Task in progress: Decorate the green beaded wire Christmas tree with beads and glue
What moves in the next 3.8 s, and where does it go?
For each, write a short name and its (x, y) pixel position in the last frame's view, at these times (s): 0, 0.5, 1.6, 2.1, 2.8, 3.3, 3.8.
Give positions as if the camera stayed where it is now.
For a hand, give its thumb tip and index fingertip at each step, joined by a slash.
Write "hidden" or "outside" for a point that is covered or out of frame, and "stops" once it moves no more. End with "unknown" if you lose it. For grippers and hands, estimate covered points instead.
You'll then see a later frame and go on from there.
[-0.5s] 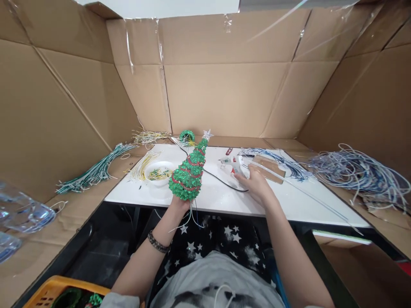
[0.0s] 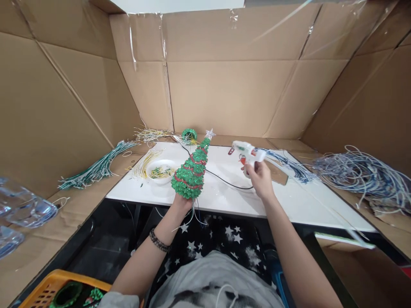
white hot glue gun: (247, 151) (234, 181) (231, 178) (231, 178) (231, 178) (232, 179) (246, 169)
right hand: (246, 162)/(243, 163) (234, 184)/(231, 178) (235, 181)/(231, 182) (234, 181)/(231, 182) (233, 182)/(230, 184) (233, 182)/(229, 181) (239, 172)/(242, 177)

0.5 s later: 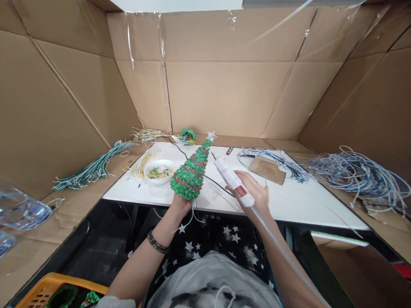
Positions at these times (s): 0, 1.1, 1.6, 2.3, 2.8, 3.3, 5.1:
white hot glue gun: (232, 181) (229, 178) (229, 178) (228, 179) (229, 179) (243, 170) (249, 171)
right hand: (232, 184)/(229, 178) (233, 181)/(229, 182) (232, 181)/(229, 182) (232, 182)/(228, 184) (231, 182)/(227, 181) (237, 172)/(240, 177) unknown

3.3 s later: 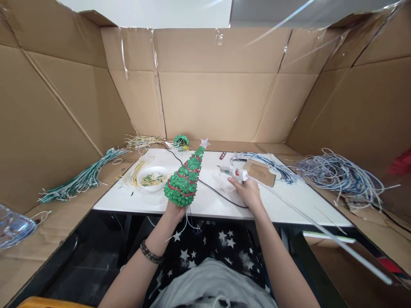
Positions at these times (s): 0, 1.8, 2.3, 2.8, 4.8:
green beaded Christmas tree: (185, 181) (186, 179) (191, 184) (199, 192) (204, 196)

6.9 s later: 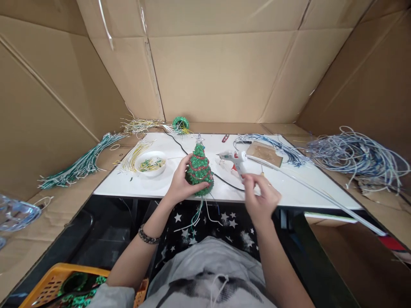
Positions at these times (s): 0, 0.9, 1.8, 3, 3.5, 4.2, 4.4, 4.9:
wooden-handled awl: (262, 171) (306, 223) (227, 188) (230, 174) (235, 173) (246, 159) (234, 182) (245, 164)
left hand: (207, 184)/(193, 154) (209, 191)/(196, 158) (212, 192)/(200, 158) stops
right hand: (245, 175)/(242, 175) (363, 245)/(283, 217) (227, 180)/(213, 177) (226, 167)/(216, 176) (229, 163)/(217, 175) (237, 146)/(220, 168) (225, 174)/(214, 178) (227, 150)/(220, 172)

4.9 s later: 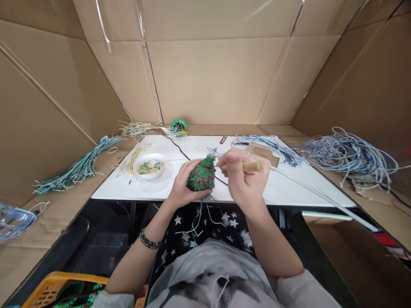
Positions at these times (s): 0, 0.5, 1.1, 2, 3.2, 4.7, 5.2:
wooden-handled awl: (245, 166) (240, 183) (242, 173) (245, 182) (236, 174) (238, 179) (237, 178)
right hand: (226, 152)/(220, 174) (224, 178)/(215, 181) (227, 160)/(218, 177) (261, 180)/(224, 179) (260, 161)/(229, 173) (261, 167)/(230, 175) (261, 168)/(231, 176)

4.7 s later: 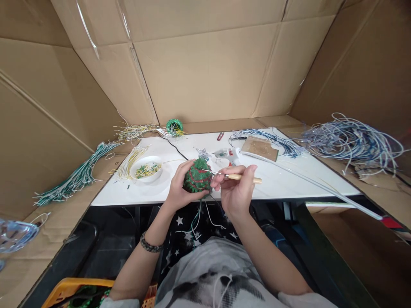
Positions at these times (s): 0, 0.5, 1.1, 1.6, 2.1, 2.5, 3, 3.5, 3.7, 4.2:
right hand: (255, 163)/(225, 173) (255, 163)/(226, 174) (256, 172)/(224, 176) (258, 173)/(225, 177) (265, 170)/(229, 177) (257, 169)/(225, 176) (259, 170)/(225, 177) (258, 167)/(225, 175) (255, 162)/(226, 174) (241, 155)/(224, 172)

